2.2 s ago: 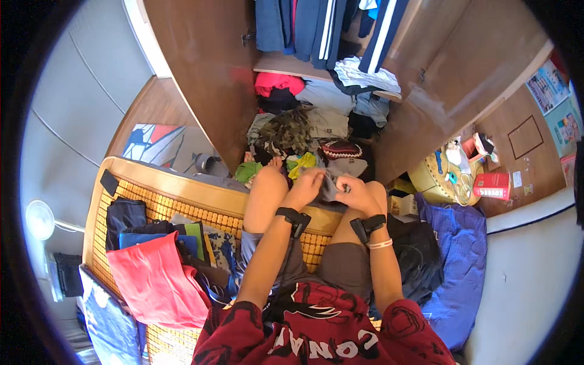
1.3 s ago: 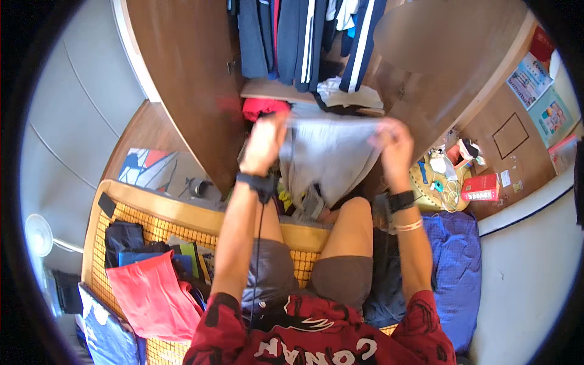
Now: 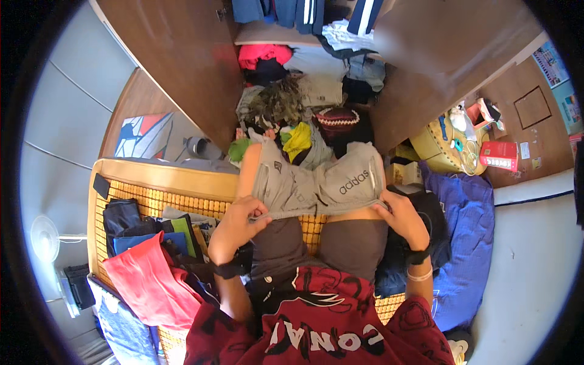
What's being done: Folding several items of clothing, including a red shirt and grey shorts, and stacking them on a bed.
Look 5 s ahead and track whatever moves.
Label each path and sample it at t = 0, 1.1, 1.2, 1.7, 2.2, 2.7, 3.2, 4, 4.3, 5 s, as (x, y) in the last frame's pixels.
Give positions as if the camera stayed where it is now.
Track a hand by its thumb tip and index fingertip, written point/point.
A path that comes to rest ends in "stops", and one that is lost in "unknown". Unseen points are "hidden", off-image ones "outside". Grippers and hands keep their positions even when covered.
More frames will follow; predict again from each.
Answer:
light grey Adidas shorts: (318, 186) (332, 206) (335, 207) (324, 204) (317, 199) (324, 184) (329, 176) (325, 166) (318, 168) (317, 173)
left hand: (267, 220)/(263, 212) (264, 240)/(271, 235) (267, 242)/(276, 239) (317, 183)/(323, 167) (314, 178)/(317, 161) (322, 185)/(321, 161) (317, 194)/(321, 175) (303, 174)/(307, 161) (296, 176)/(300, 158) (297, 177)/(304, 172)
right hand: (375, 207)/(383, 203) (404, 241)/(405, 228) (404, 238)/(404, 224) (335, 195)/(331, 184) (326, 187)/(323, 172) (336, 177)/(339, 163) (344, 169)/(352, 160) (351, 172)/(357, 161) (343, 172)/(347, 162) (339, 173)/(341, 163)

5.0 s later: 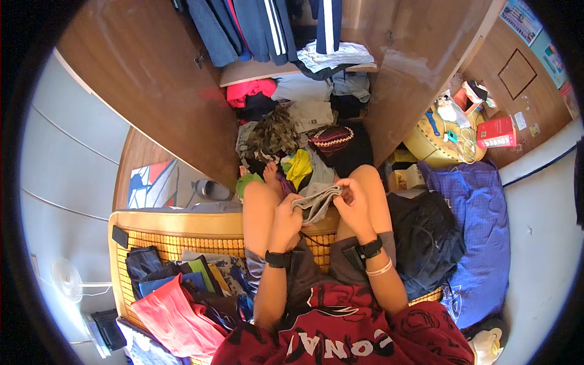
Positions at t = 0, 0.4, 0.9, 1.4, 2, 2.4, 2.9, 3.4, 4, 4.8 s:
light grey Adidas shorts: (317, 199) (318, 188) (373, 116) (386, 255) (398, 268) (382, 244) (368, 235) (368, 235) stops
left hand: (299, 206)/(305, 200) (298, 193)/(300, 180) (343, 133)/(334, 105) (405, 332)/(411, 324) (401, 260)/(409, 239) (408, 272)/(419, 251) (387, 263)/(398, 247) (327, 267)/(330, 263) (358, 213)/(342, 192) (348, 212)/(350, 212)
right hand: (337, 196)/(337, 185) (341, 178)/(343, 170) (409, 111)/(410, 95) (480, 321)/(485, 297) (493, 298)/(490, 272) (407, 208)/(409, 198) (380, 181)/(383, 178) (385, 185)/(392, 173) (366, 206)/(374, 170) (385, 230)/(389, 212)

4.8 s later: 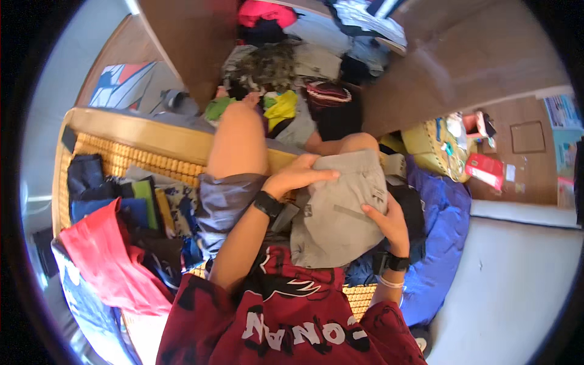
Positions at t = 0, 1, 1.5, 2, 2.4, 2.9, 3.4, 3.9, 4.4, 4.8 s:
light grey Adidas shorts: (339, 208) (128, 327) (126, 248) (120, 256) (112, 248) (119, 242) (101, 253) stops
left hand: (337, 175)/(335, 175) outside/(88, 335) (90, 266)/(94, 256) (72, 296)/(53, 282) (107, 257)/(81, 233) (137, 249)/(103, 216) (293, 202)/(291, 172) (273, 77)/(274, 78) (281, 61)/(285, 63) (243, 47)/(251, 48)
right hand: (365, 208)/(372, 191) (153, 249)/(146, 194) (110, 204)/(123, 184) (186, 156)/(183, 158) (278, 112)/(270, 127) (270, 122)/(276, 134) (270, 144)/(278, 148) (308, 117)/(311, 126) (286, 121)/(284, 126) (297, 136)/(305, 135)

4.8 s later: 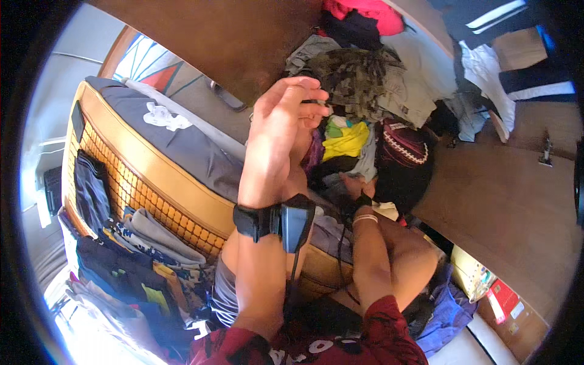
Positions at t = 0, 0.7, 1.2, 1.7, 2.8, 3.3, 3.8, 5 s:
pale grey-green garment: (365, 162) (353, 136) (444, 237) (380, 239) (353, 242) (340, 224) (435, 327) (352, 251)
left hand: (299, 89)/(314, 87) (291, 101)/(304, 101) (355, 159)/(388, 153) (372, 276)/(386, 250) (349, 236)/(350, 229) (322, 204)/(333, 195) (431, 215)/(500, 159) (272, 219)/(285, 203)
right hand: (340, 174)/(349, 172) (397, 140)/(393, 141) (482, 313)/(489, 284) (394, 243)/(389, 233) (358, 256)/(385, 244) (361, 249)/(368, 237) (518, 305)/(532, 290) (418, 260)/(418, 250)

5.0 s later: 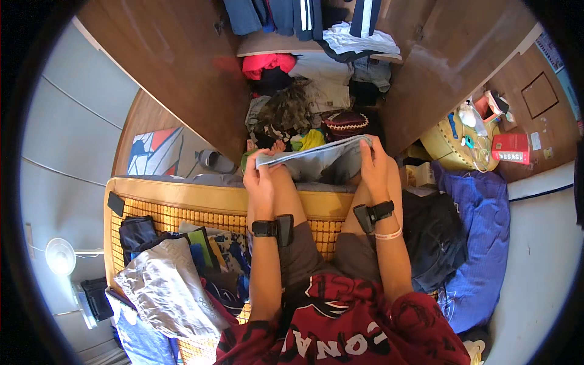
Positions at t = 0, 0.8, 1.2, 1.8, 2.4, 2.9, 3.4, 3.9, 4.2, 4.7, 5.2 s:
pale grey-green garment: (318, 162) (319, 167) (334, 162) (336, 170) (335, 168) (333, 172) (312, 176) (322, 240) (306, 287) (277, 296) (277, 296)
stack of folded clothes with a red garment: (215, 269) (215, 269) (215, 269) (215, 269) (215, 269) (215, 269) (215, 269) (215, 269) (187, 286) (158, 301) (167, 282)
left hand: (261, 158)/(264, 149) (267, 157)/(265, 149) (280, 161)/(284, 152) (294, 174)/(301, 170) (295, 165)/(292, 158) (295, 167)/(295, 162) (272, 158)/(275, 160) (305, 237)/(308, 230) (313, 314)/(313, 309) (235, 320)/(237, 311) (237, 290)/(223, 285)
right hand: (362, 143)/(362, 141) (366, 155)/(368, 155) (378, 148)/(382, 151) (392, 146)/(388, 136) (389, 147)/(386, 142) (383, 147)/(376, 148) (354, 146)/(355, 144) (393, 193)/(396, 190) (404, 317)/(380, 306) (201, 227)/(201, 228) (211, 271)/(212, 271)

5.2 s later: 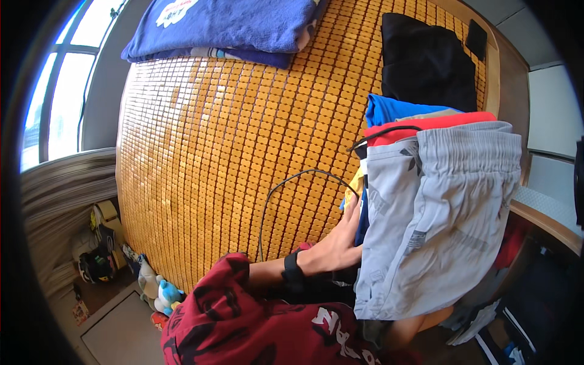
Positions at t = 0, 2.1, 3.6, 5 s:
light grey Adidas shorts: (436, 214) (154, 99) (167, 72) hidden
pale grey-green garment: (372, 330) (372, 330) (372, 330) (442, 321)
stack of folded clothes with a red garment: (397, 130) (225, 126) (242, 102) hidden
left hand: (369, 248)/(366, 202) (226, 176)/(219, 159) (409, 276)/(413, 268) (442, 295)/(447, 291)
right hand: (396, 210)/(388, 194) (240, 94)/(243, 77) (368, 315)/(370, 306) (430, 314)/(434, 317)

